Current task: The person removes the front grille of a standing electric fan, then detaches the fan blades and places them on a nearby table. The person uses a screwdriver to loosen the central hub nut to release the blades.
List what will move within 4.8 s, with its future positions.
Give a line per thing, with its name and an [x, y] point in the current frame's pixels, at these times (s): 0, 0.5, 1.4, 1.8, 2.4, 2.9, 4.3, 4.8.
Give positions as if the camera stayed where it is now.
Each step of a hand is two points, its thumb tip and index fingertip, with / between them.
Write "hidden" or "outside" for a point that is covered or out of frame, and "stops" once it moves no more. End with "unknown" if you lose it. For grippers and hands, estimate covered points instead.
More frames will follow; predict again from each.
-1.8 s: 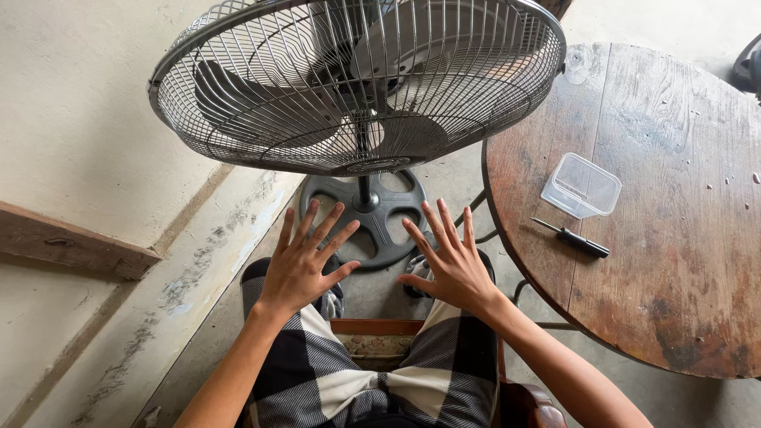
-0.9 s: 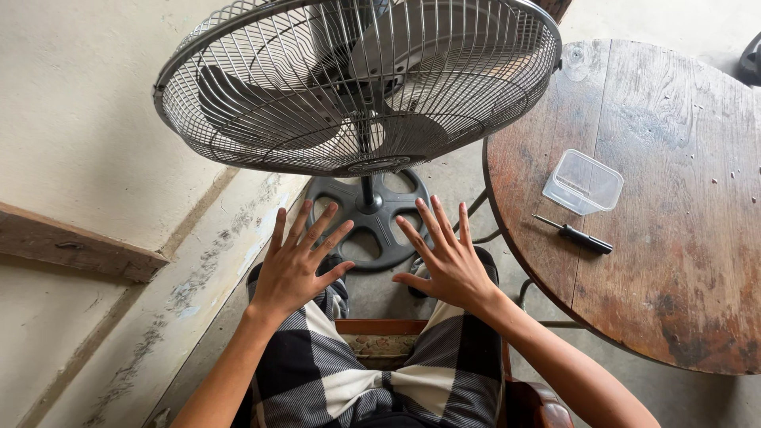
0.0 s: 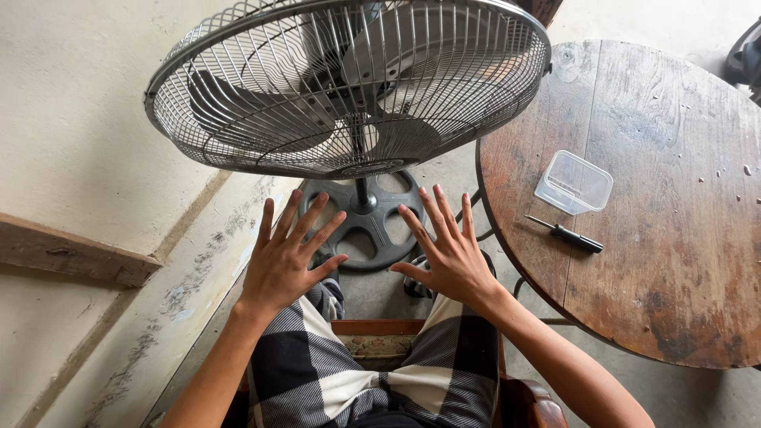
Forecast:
standing electric fan with wire grille: [352, 90] [352, 90] [352, 90] [352, 90] [352, 90] [347, 85] [343, 91] [335, 89]

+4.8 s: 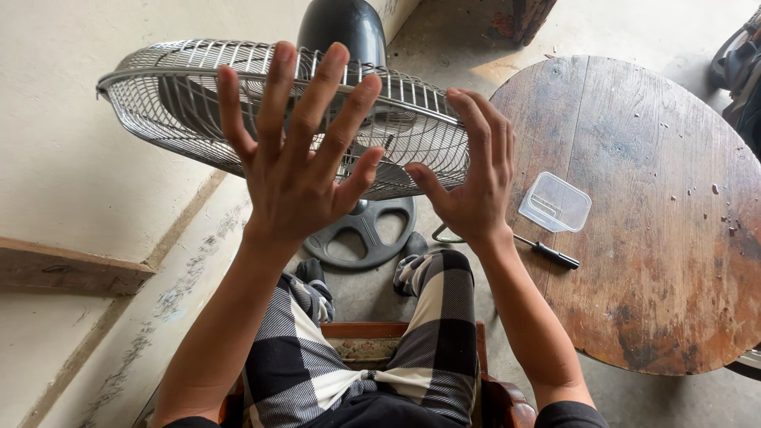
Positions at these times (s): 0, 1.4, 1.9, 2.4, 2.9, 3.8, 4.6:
standing electric fan with wire grille: [315, 109] [302, 114] [298, 113] [303, 122] [310, 122] [307, 123] [298, 119]
left hand: [373, 146]/[370, 87] [313, 147]/[303, 85] [368, 181]/[340, 128] [422, 197]/[370, 159] [420, 198]/[373, 163] [403, 210]/[360, 175] [387, 216]/[355, 183]
right hand: [403, 167]/[458, 96] [384, 203]/[427, 122] [416, 221]/[464, 147] [469, 224]/[459, 167] [456, 206]/[456, 176] [456, 198]/[444, 155] [442, 173]/[408, 125]

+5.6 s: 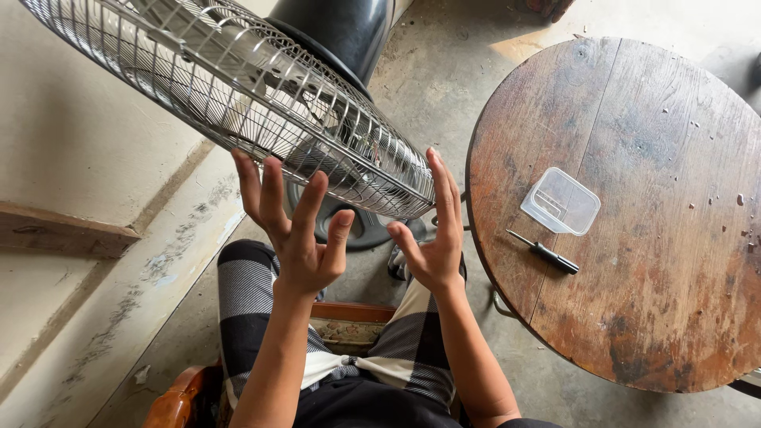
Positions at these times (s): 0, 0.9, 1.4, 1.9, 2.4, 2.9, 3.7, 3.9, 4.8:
standing electric fan with wire grille: [274, 101] [241, 89] [254, 84] [285, 94] [307, 102] [328, 99] [346, 101] [353, 95] [378, 85]
left hand: [347, 212]/[325, 175] [236, 149]/[113, 46] [186, 130]/[33, 1] [190, 150]/[60, 46] [229, 171]/[100, 87] [227, 187]/[137, 118] [210, 198]/[195, 165] [236, 206]/[219, 175] [311, 213]/[296, 190]
right hand: [384, 223]/[435, 160] [378, 199]/[420, 153] [417, 189]/[462, 143] [460, 168]/[500, 123] [418, 159]/[510, 133] [381, 161]/[473, 129] [355, 178]/[432, 138] [338, 191]/[413, 151] [346, 191]/[432, 145]

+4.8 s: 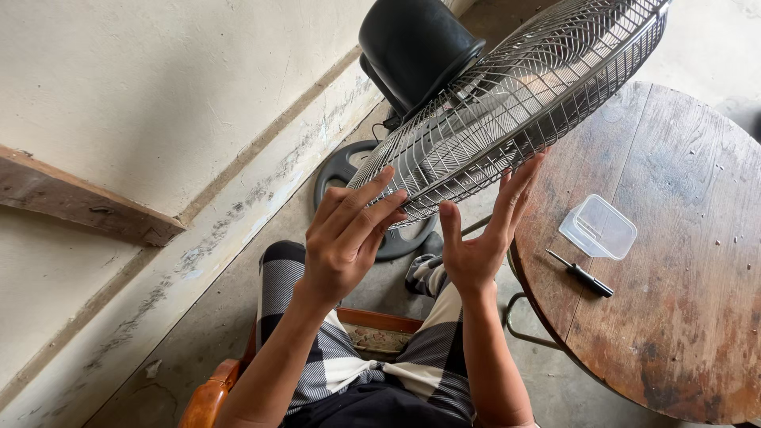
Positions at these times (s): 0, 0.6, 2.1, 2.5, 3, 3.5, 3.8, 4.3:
left hand: [405, 217]/[403, 194] [407, 216]/[404, 195] [363, 221]/[363, 175] [342, 212]/[345, 177] [341, 209]/[340, 184] [347, 211]/[345, 185] [356, 210]/[357, 171] [390, 210]/[390, 146]
right hand: [439, 200]/[531, 167] [446, 199]/[534, 163] [405, 223]/[459, 200] [400, 224]/[465, 199] [390, 228]/[453, 202] [395, 231]/[448, 205] [419, 224]/[494, 192] [412, 204]/[489, 170]

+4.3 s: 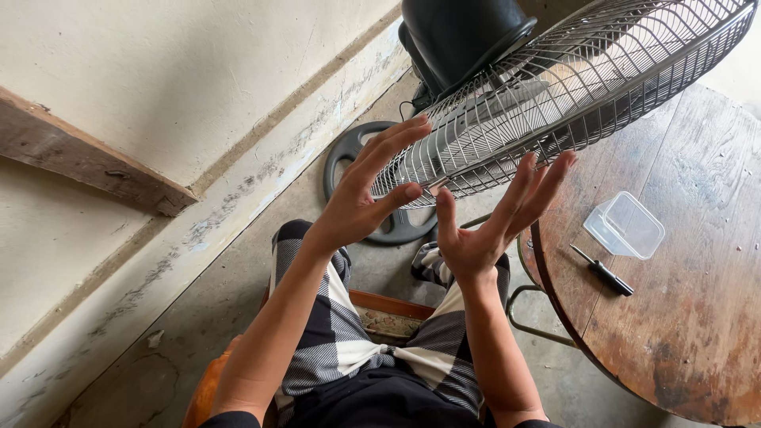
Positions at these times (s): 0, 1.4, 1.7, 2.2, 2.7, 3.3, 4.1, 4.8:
standing electric fan with wire grille: [537, 101] [487, 100] [488, 101] [480, 101] [482, 107] [475, 118] [484, 128] [479, 124]
left hand: [420, 197]/[424, 130] [342, 168]/[337, 132] [334, 163]/[333, 129] [325, 161]/[328, 134] [331, 159]/[327, 132] [336, 149]/[343, 143] [340, 142]/[345, 146] [334, 130]/[338, 132]
right hand: [440, 192]/[528, 161] [424, 190]/[463, 151] [423, 192]/[474, 154] [383, 198]/[407, 167] [373, 206]/[387, 178] [387, 177]/[372, 172] [393, 173]/[373, 170] [379, 170]/[361, 167]

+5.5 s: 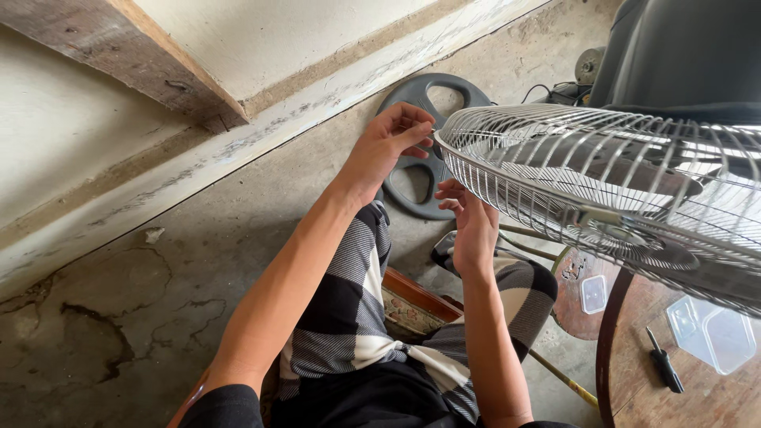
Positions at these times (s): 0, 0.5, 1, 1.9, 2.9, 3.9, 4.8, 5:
standing electric fan with wire grille: [624, 184] [664, 178] [728, 190] [735, 189] outside [753, 184] [711, 152] [714, 154]
left hand: [428, 125]/[431, 125] [427, 151]/[442, 111] [499, 172]/[523, 147] [653, 195]/[701, 101] outside [746, 136]/outside outside [720, 176]/outside
right hand: [469, 185]/[451, 181] [496, 230]/[514, 213] [559, 243]/[611, 237] [602, 218]/[686, 187] [701, 241]/outside outside [678, 267]/outside [673, 271]/outside

